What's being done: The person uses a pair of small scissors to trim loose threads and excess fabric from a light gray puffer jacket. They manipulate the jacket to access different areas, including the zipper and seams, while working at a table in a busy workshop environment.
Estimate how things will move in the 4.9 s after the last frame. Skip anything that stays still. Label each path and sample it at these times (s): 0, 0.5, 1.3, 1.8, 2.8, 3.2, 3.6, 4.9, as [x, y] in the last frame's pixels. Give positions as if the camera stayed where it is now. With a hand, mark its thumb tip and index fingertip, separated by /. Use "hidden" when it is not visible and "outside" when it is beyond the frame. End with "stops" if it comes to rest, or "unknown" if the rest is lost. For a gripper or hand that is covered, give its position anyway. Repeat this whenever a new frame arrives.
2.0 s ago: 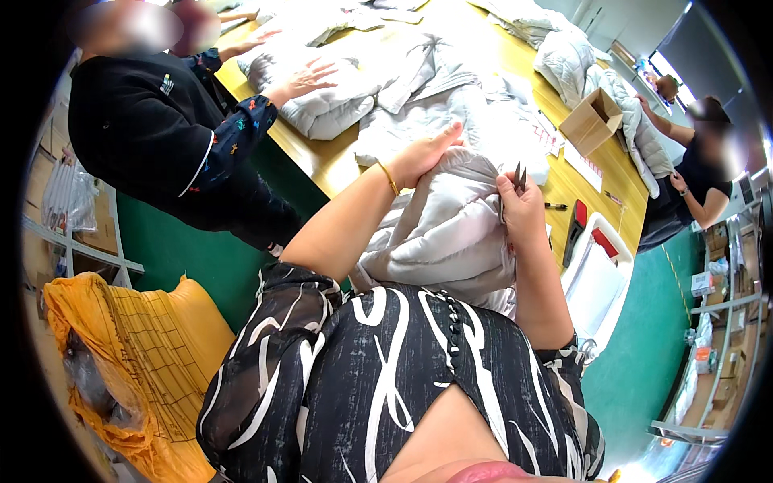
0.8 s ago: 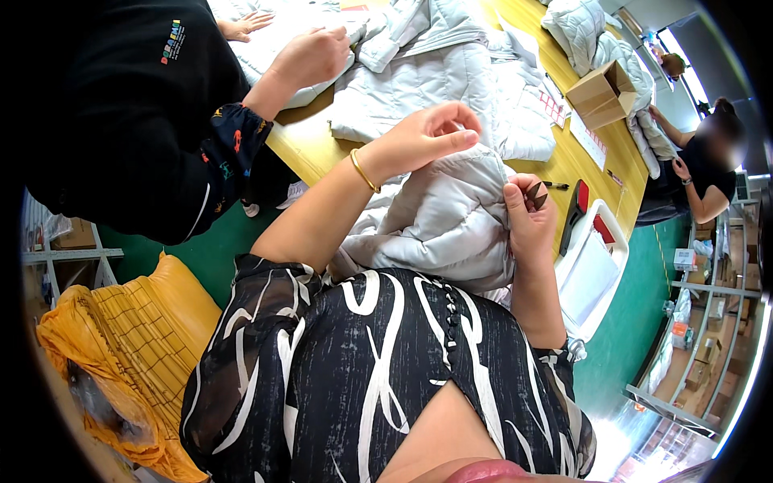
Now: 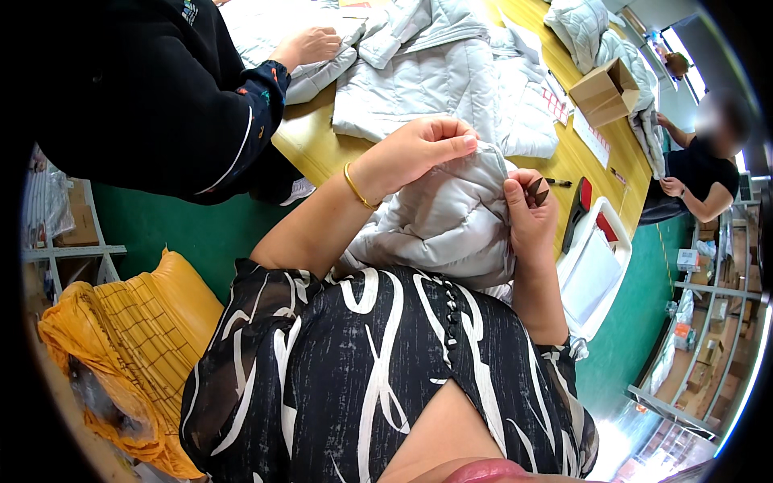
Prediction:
light gray puffer jacket with mesh lining: [441, 217] [452, 226] [477, 235] [480, 233] [476, 238] [475, 236] [485, 233] [488, 243]
small dark thread scissors: [535, 193] [534, 197] [544, 233] [550, 237] [553, 237] [552, 235] [581, 250] [563, 243]
left hand: [476, 140]/[478, 151] [471, 158]/[467, 149] [485, 189]/[475, 196] [483, 179]/[483, 186] [497, 218]/[500, 178] [506, 192]/[495, 193] [497, 181]/[491, 196] [496, 198]/[498, 210]
right hand: [507, 181]/[505, 182] [508, 182]/[505, 183] [516, 216]/[518, 217] [521, 221]/[524, 221] [524, 220]/[525, 221] [524, 218]/[525, 219] [610, 250]/[550, 230] [534, 226]/[543, 211]

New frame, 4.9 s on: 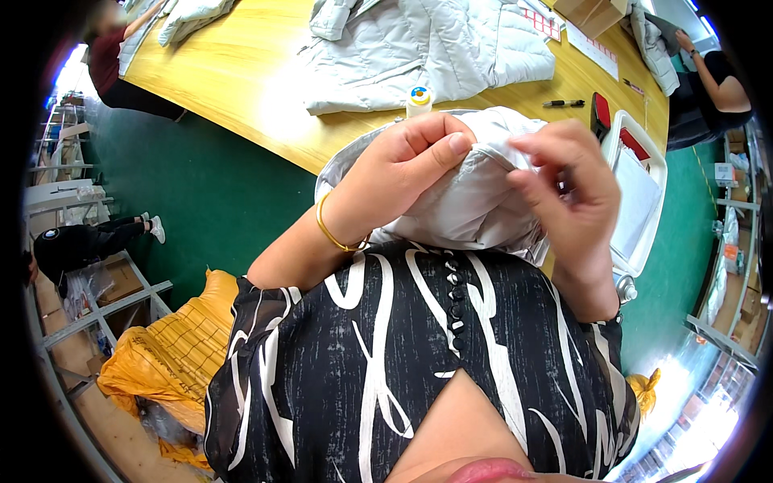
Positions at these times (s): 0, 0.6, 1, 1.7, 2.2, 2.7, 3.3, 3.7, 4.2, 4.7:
light gray puffer jacket with mesh lining: [471, 199] [466, 191] [494, 185] [328, 216] [158, 272] [106, 74] [299, 28] [278, 10] [296, 13] outside
small dark thread scissors: [564, 184] [521, 262] [610, 194] [609, 187] [496, 130] [424, 69] [444, 66] [390, 40] [321, 17] [314, 16]
left hand: [462, 141]/[472, 156] [462, 152]/[467, 150] [480, 199]/[475, 140] [160, 390]/[144, 364] [83, 358]/[76, 348] unknown
right hand: [520, 167]/[524, 144] [495, 224]/[494, 208] [581, 171]/[578, 158] [580, 171]/[575, 160] [471, 126]/[467, 118] [399, 66]/[398, 65] [426, 64]/[428, 62] outside [315, 21]/[321, 19] [304, 27]/[309, 16]

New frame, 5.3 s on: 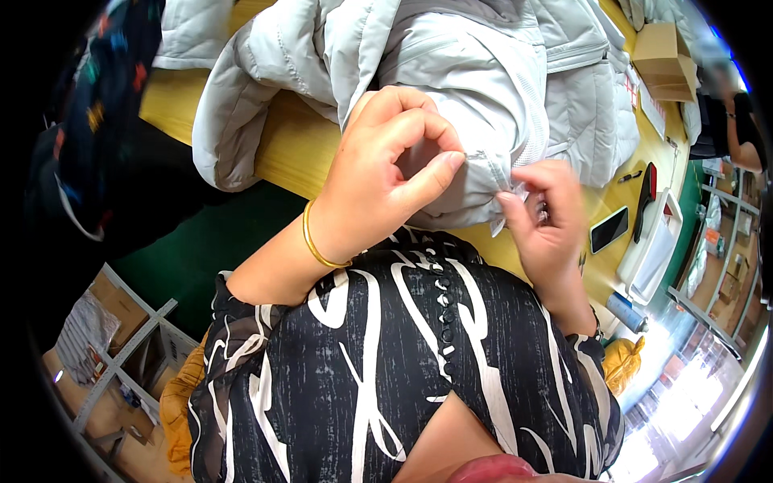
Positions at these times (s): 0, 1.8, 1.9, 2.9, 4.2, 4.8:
light gray puffer jacket with mesh lining: [429, 85] [457, 90] [455, 92] [417, 120] [385, 150] [305, 31]
small dark thread scissors: [542, 211] [632, 190] [626, 186] [550, 209] [515, 129] [614, 188]
left hand: [453, 162]/[446, 152] [554, 166]/[561, 162] [551, 160]/[558, 158] [469, 204]/[472, 185] [412, 108]/[440, 100] [385, 204]/[371, 214]
right hand: [505, 203]/[522, 180] [587, 199]/[586, 201] [586, 197]/[584, 199] [496, 208]/[512, 209] [459, 138]/[466, 125] [585, 170]/[583, 153]

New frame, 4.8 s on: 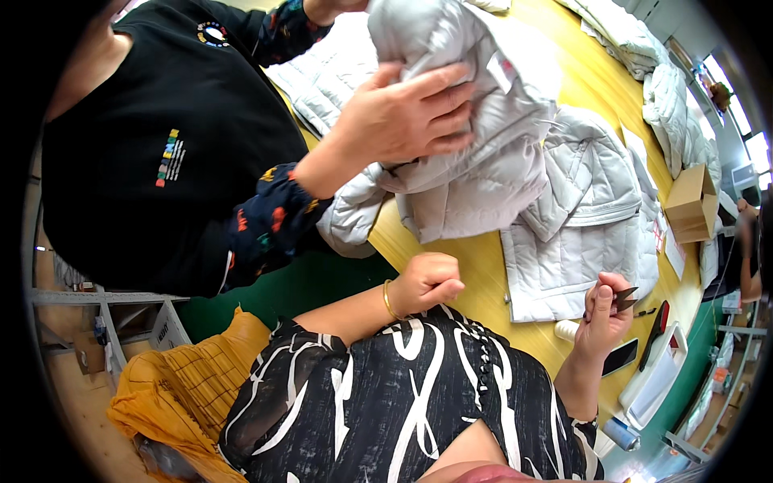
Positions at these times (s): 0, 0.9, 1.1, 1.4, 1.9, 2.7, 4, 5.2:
small dark thread scissors: [620, 301] [580, 318] [576, 325] [577, 314] [563, 300] [560, 281] [557, 284] hidden
right hand: [601, 288]/[601, 277] [566, 311]/[562, 303] [560, 318]/[555, 313] [563, 313]/[556, 303] [567, 305]/[550, 286] [560, 286]/[545, 275] [556, 289]/[542, 278] unknown

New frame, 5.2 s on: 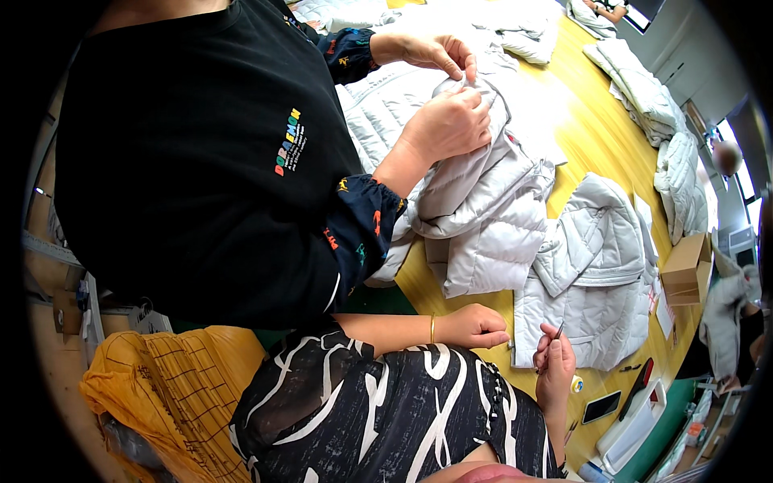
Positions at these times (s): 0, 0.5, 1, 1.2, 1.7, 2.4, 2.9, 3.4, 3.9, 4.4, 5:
small dark thread scissors: hidden [560, 335] [545, 342] [546, 343] [560, 354] [611, 325] hidden hidden hidden hidden hidden
spool of white thread: [576, 384] [576, 384] [576, 384] [576, 384] [576, 384] [576, 384] [576, 384] [556, 376] [574, 395] [581, 407] [581, 407]
folded light gray hooded puffer jacket: [585, 275] [585, 275] [585, 275] [585, 275] [585, 275] [585, 275] [585, 275] [585, 275] [585, 275] [573, 299] [588, 278]
left hand: [505, 337]/[485, 336] [502, 339]/[482, 338] [483, 319]/[459, 322] [489, 325]/[464, 326] [486, 327]/[463, 331] [491, 357]/[482, 354] [487, 302]/[482, 312] [500, 331]/[519, 317] [488, 322]/[519, 318] [546, 303]/[545, 302] [514, 349]/[523, 345]

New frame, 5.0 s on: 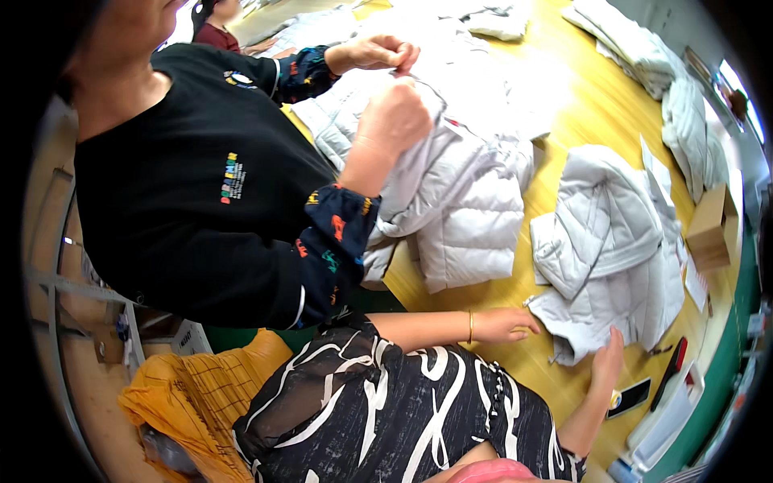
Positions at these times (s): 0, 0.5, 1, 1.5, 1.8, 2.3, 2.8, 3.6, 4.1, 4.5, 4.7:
left hand: [525, 334]/[535, 329] [506, 309]/[518, 302] [504, 316]/[516, 311] [503, 324]/[515, 320] [506, 327]/[518, 324] [506, 328]/[518, 325] [506, 327]/[518, 326] [502, 330]/[514, 330] [510, 343]/[519, 344] unknown
right hand: [604, 346]/[610, 328] [572, 300]/[577, 283] [556, 314]/[562, 297] [549, 325]/[553, 310] [550, 327]/[554, 313] [545, 325]/[549, 309] [543, 325]/[546, 309] [544, 334]/[548, 318] [549, 346]/[553, 331] [547, 343]/[550, 329] [545, 341]/[547, 326]

